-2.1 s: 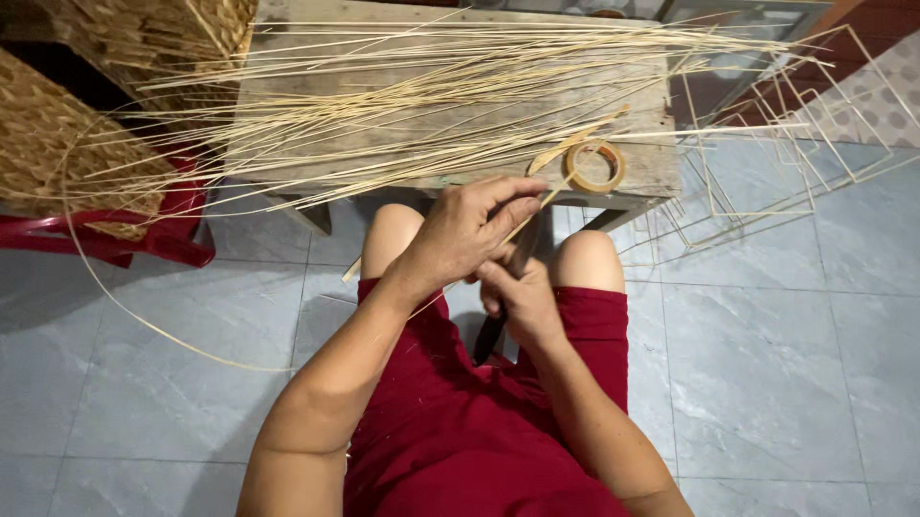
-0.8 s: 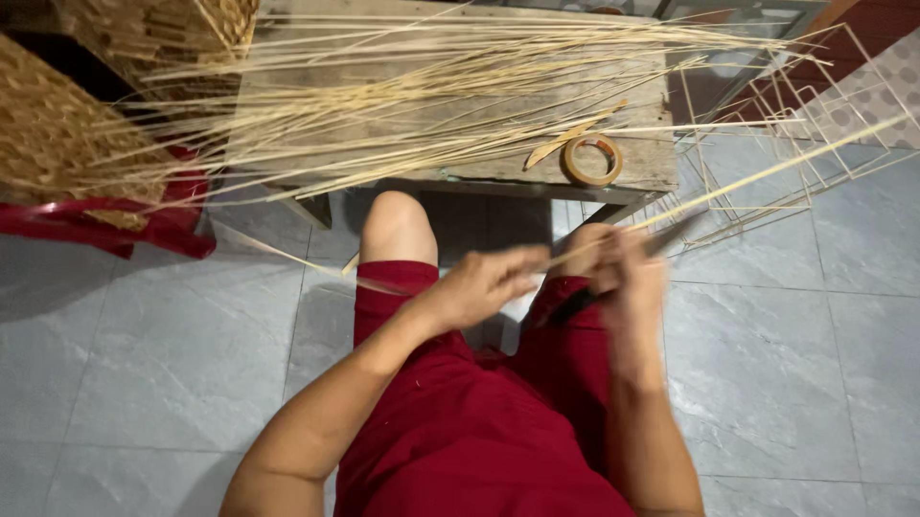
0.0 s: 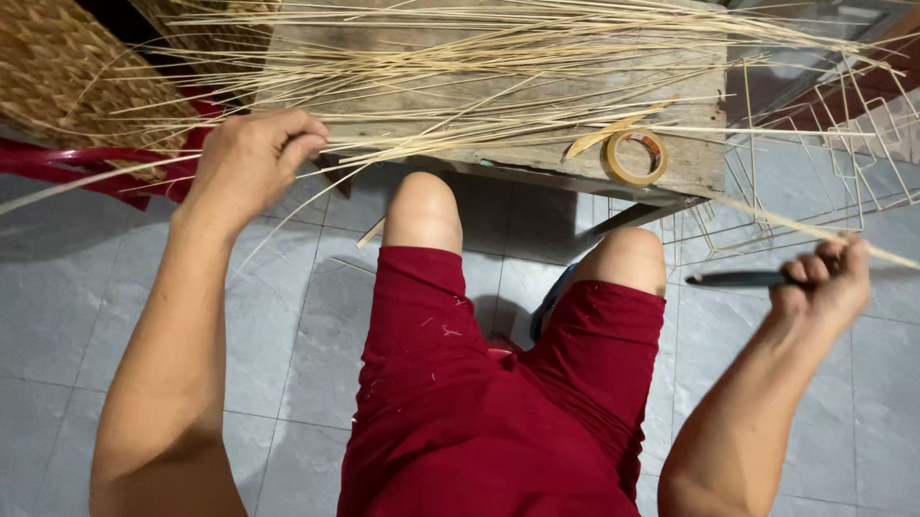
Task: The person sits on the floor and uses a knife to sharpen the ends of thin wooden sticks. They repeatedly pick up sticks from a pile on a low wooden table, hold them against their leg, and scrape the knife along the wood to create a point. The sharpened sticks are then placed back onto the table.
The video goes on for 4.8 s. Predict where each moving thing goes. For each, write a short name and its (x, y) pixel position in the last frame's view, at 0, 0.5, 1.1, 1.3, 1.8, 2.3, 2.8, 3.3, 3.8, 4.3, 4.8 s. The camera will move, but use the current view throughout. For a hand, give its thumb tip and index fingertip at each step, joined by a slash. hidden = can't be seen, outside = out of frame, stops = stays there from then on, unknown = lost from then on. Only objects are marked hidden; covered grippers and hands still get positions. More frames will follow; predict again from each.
black-handled knife: (798, 279) (710, 147) (630, 190) (631, 190) (615, 193) (646, 183) (714, 201) (691, 192) (683, 188) stops
long thin wooden stick: (460, 139) (428, 38) hidden hidden hidden hidden hidden hidden hidden hidden hidden
long thin wooden stick: hidden hidden hidden hidden hidden (501, 123) (470, 9) (451, 52) hidden hidden hidden
left hand: (325, 143)/(322, 132) (295, 49)/(298, 45) (250, 67)/(249, 59) (348, 69)/(346, 61) (477, 100)/(473, 96) (613, 140)/(617, 136) (437, 7)/(436, 0) (374, 52)/(375, 46) (470, 107)/(465, 101) (489, 92)/(483, 89) (447, 45)/(447, 39)
right hand: (868, 241)/(853, 237) (729, 96)/(719, 89) (632, 154)/(622, 147) (632, 152)/(619, 148) (617, 154)/(606, 150) (665, 141)/(650, 140) (759, 167)/(752, 153) (721, 152)/(709, 141) (708, 148)/(695, 138) (704, 150)/(690, 142) (699, 149)/(686, 141)

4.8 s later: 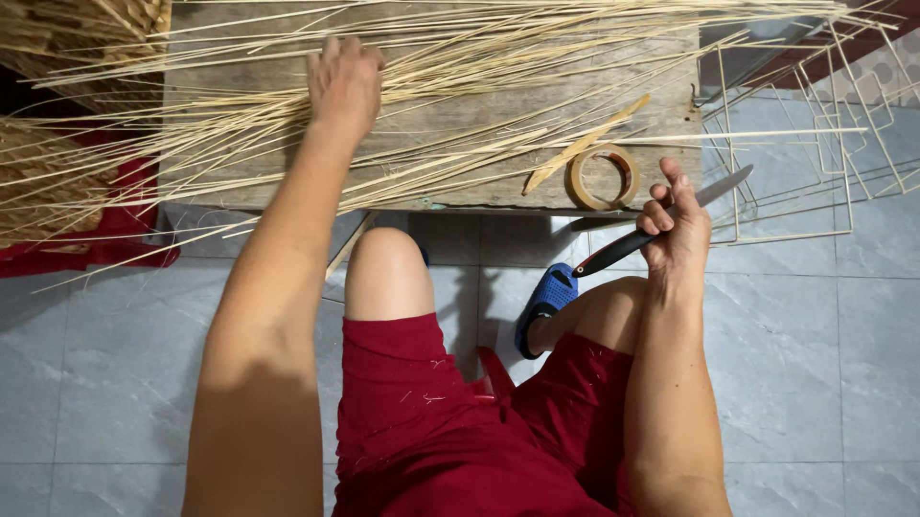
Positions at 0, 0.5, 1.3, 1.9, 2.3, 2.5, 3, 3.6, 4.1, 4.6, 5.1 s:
black-handled knife: (664, 221) (655, 221) (647, 226) (760, 328) (616, 352) (547, 395) (607, 427) (614, 489) outside (616, 514) (618, 509)
long thin wooden stick: hidden (425, 141) (397, 156) (461, 288) (364, 479) outside outside outside hidden hidden hidden
left hand: (382, 77)/(381, 69) (433, 134)/(430, 129) (456, 141)/(454, 134) (471, 325)/(472, 314) (509, 376)/(515, 348) (611, 408)/(620, 363) (566, 428)/(600, 395) (584, 466)/(612, 442) (567, 458)/(626, 444) (560, 450)/(624, 443) (562, 439)/(617, 444)
right hand: (684, 176)/(669, 164) (675, 175)/(660, 163) (658, 182)/(640, 171) (821, 301)/(802, 291) (609, 339)/(597, 339) (517, 384)/(513, 386) (674, 398)/(600, 331) (646, 480)/(629, 388) (657, 506)/(635, 402) (650, 499)/(639, 413) (647, 496)/(628, 417)

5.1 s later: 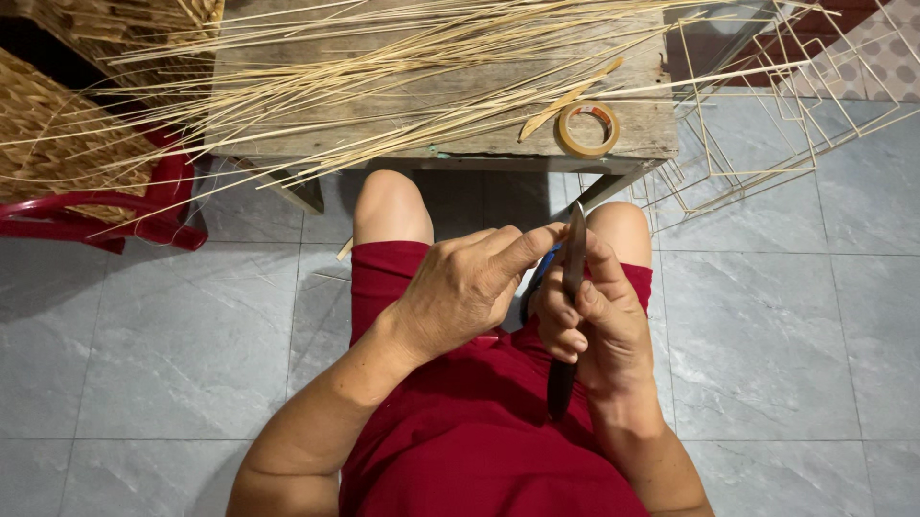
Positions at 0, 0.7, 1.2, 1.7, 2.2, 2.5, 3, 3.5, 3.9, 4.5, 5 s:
black-handled knife: (569, 312) (561, 306) (581, 304) (581, 299) (540, 307) (569, 302) (549, 299) (544, 300) (545, 300) (549, 294) (558, 292)
long thin wooden stick: hidden hidden (466, 286) (509, 257) (551, 207) (571, 205) (604, 184) (607, 196) (614, 206) (610, 183) (612, 194)
left hand: (519, 256)/(557, 227) (511, 251)/(551, 227) (523, 271)/(536, 245) (510, 262)/(525, 253) (507, 242)/(512, 234) (495, 251)/(508, 245) (501, 235)/(516, 223) (516, 229)/(514, 222) (514, 235)/(514, 226) (523, 231)/(513, 227) (518, 236)/(524, 227)
right hand: (591, 289)/(574, 233) (587, 279)/(570, 224) (602, 268)/(591, 211) (600, 252)/(581, 216) (559, 260)/(542, 224) (581, 251)/(565, 215) (567, 247)/(548, 214) (557, 251)/(538, 224) (558, 253)/(539, 223) (566, 248)/(546, 230) (574, 245)/(552, 221)

